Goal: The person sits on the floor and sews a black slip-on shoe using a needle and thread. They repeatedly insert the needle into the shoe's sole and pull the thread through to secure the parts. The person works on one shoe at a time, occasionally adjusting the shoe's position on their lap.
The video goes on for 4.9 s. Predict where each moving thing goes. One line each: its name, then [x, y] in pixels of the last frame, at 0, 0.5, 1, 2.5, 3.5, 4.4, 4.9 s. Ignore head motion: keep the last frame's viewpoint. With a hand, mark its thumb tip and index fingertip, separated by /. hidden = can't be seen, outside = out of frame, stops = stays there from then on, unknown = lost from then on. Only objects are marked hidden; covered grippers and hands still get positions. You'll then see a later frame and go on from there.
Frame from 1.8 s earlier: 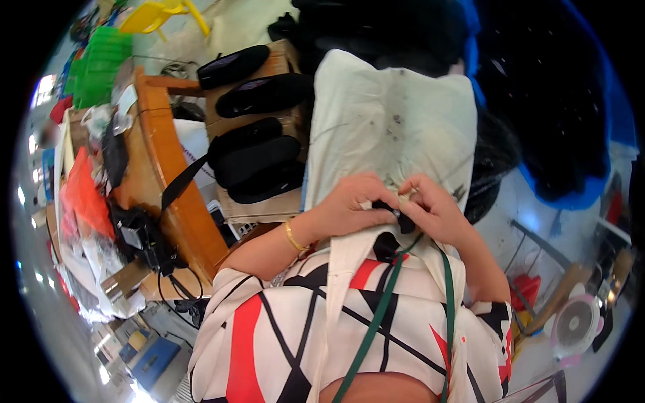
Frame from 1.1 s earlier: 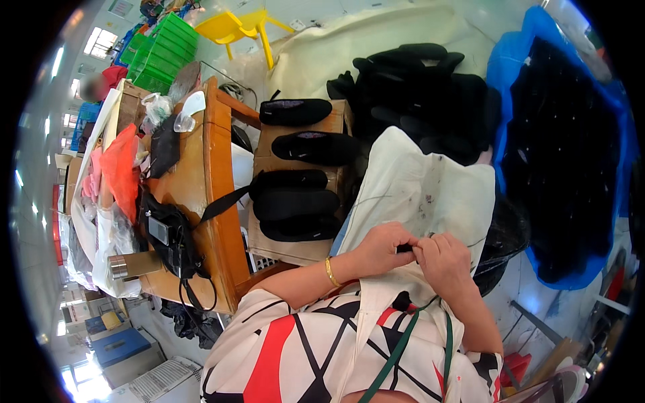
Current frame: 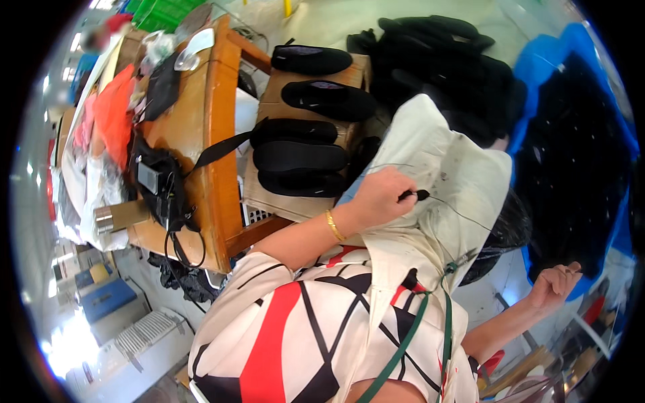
black slip-on shoe: [299, 157] [299, 157] [301, 159] [396, 184] stops
small black fabric bow: [414, 194] [436, 204] [435, 205] hidden hidden hidden hidden
sewing needle with black thread: [574, 272] hidden hidden [437, 210] [422, 194] [419, 197] [431, 190]
left hand: [410, 200]/[411, 193] [336, 141]/[324, 133] [275, 143]/[260, 144] [410, 190]/[408, 186] [419, 185]/[414, 178] [414, 185]/[410, 183] [421, 203]/[422, 201]
right hand: [575, 272]/[574, 268] [448, 212]/[451, 206] [448, 212]/[448, 208] [432, 218]/[430, 210] [427, 206]/[425, 201] [423, 205]/[425, 197] [434, 197]/[439, 194]

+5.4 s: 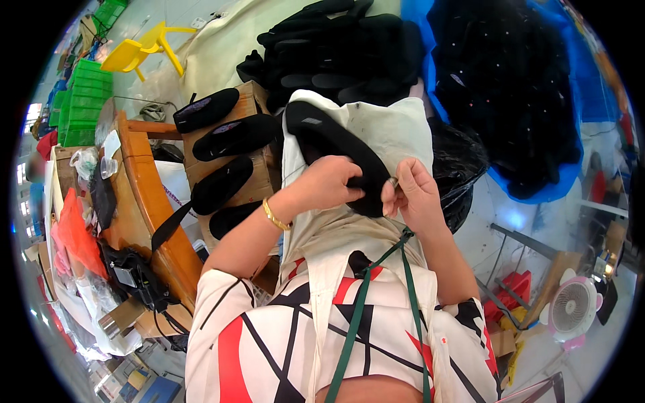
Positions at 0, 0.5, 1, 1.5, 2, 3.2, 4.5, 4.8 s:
black slip-on shoe: [338, 153] [367, 179] [365, 178] [364, 171] [364, 171] [364, 171] [353, 174] [354, 174]
small black fabric bow: hidden hidden [346, 200] [356, 200] [356, 202] [374, 205] [351, 201] [347, 203]
sewing needle with black thread: [394, 181] [477, 184] [513, 186] [365, 198] hidden hidden [366, 185] [354, 201]
left hand: [361, 197]/[354, 187] [374, 194]/[361, 188] [356, 204]/[348, 201] [348, 193]/[355, 194] [349, 195]/[357, 195] [368, 209]/[370, 204] [347, 205]/[345, 197] [350, 209]/[352, 200]
right hand: [406, 165]/[399, 170] [481, 184]/[476, 192] [512, 190]/[511, 189] [377, 209]/[372, 202] unknown

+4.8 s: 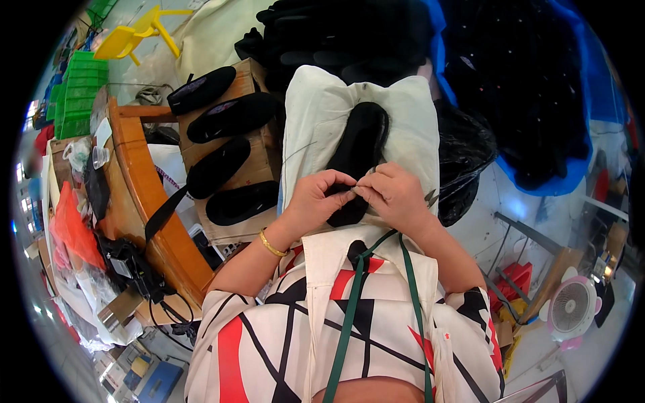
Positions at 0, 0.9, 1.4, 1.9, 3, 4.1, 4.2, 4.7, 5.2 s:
small black fabric bow: [350, 187] [344, 210] [339, 206] [343, 208] [342, 205] [346, 204] stops
sewing needle with black thread: [357, 185] [536, 191] [507, 168] [354, 199] [344, 196] [405, 152] [423, 149] [425, 157] [354, 202]
left hand: [353, 194]/[355, 185] [341, 211]/[351, 203] [338, 207]/[347, 201] [337, 213]/[346, 206] [338, 213]/[345, 206] [337, 211]/[347, 199] [338, 210]/[347, 199] [343, 206]/[345, 197] [340, 206]/[340, 198]
right hand: [361, 191]/[366, 187] [543, 192]/[536, 191] [506, 174]/[505, 162] [368, 206]/[364, 200] [350, 195]/[353, 189] [407, 148]/[399, 158] [429, 145]/[420, 152] [443, 152]/[437, 147] [368, 209]/[363, 204]

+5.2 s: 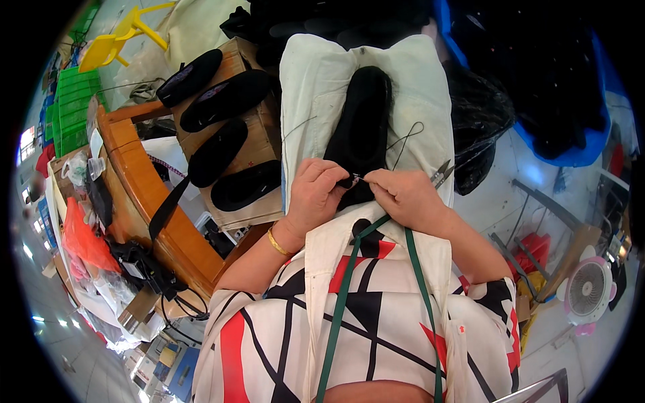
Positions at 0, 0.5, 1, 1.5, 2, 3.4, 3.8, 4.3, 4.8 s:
black slip-on shoe: [360, 134] [360, 134] [360, 134] [360, 133] [360, 127] [359, 137] [359, 134] [304, 113] [321, 123]
small black fabric bow: [354, 180] [353, 180] [352, 180] [353, 177] [353, 179] [348, 171] [359, 170] [276, 128] [306, 99]
sewing needle with black thread: [361, 178] [359, 178] [358, 178] [357, 174] [349, 164] [556, 45] [570, 60] [562, 87] [476, 79]
left hand: [346, 184]/[345, 176] [348, 182]/[345, 176] [343, 183]/[344, 175] [342, 183]/[344, 173] [338, 189]/[351, 177] [348, 177]/[342, 175] [345, 194]/[323, 185] [246, 115]/[253, 93] [283, 67]/[270, 75]
right hand: [376, 186]/[370, 180] [377, 189]/[370, 182] [373, 188]/[368, 182] [362, 183]/[367, 178] [359, 167]/[360, 163] unknown

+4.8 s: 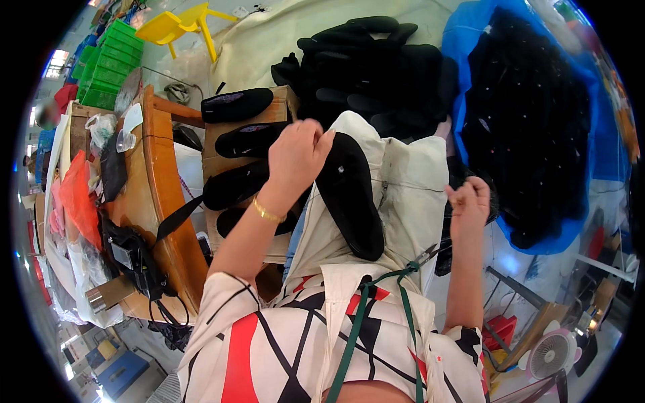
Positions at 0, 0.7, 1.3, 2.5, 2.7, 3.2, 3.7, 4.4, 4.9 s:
sewing needle with black thread: [472, 180] [359, 167] [358, 161] [395, 157] [405, 181] [432, 211] [374, 180] [345, 182] [342, 179]
left hand: [334, 139]/[319, 140] [343, 185]/[334, 181] [345, 186]/[339, 178] [340, 170]/[328, 174] [338, 171]/[327, 176] [342, 180]/[340, 172] [349, 171]/[332, 170] [334, 175]/[328, 181] [334, 171]/[331, 179]
right hand: [463, 184]/[465, 178] [356, 184]/[357, 173] [355, 180]/[357, 174] [397, 150]/[393, 169] [408, 171]/[407, 198] [438, 214]/[432, 213] [378, 189]/[375, 187] [354, 192]/[352, 190] [350, 189]/[352, 186]

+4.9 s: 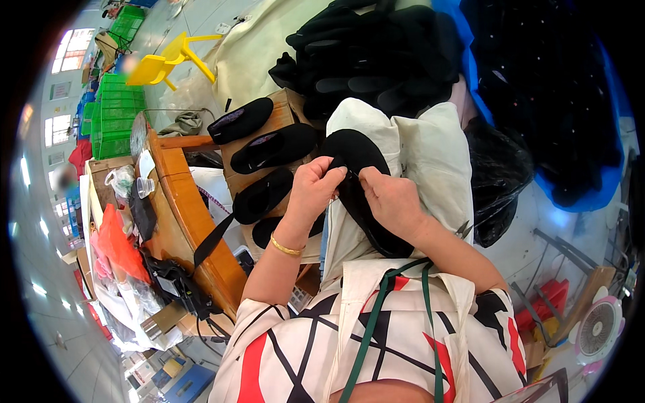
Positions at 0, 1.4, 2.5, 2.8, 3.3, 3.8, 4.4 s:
sewing needle with black thread: [355, 174] [354, 174] [345, 162] [353, 141] [508, 117] [481, 109] [387, 147]
left hand: [344, 168]/[342, 177] [340, 167]/[343, 169] [348, 170]/[348, 172] [354, 177]/[344, 173] [340, 187]/[341, 183] [336, 186]/[346, 164] [347, 184]/[346, 163]
right hand: [365, 183]/[366, 179] [365, 182]/[366, 178] [352, 159]/[361, 161] [358, 128]/[356, 140] [506, 112]/[504, 122] [478, 117]/[481, 108] [400, 159]/[395, 148]

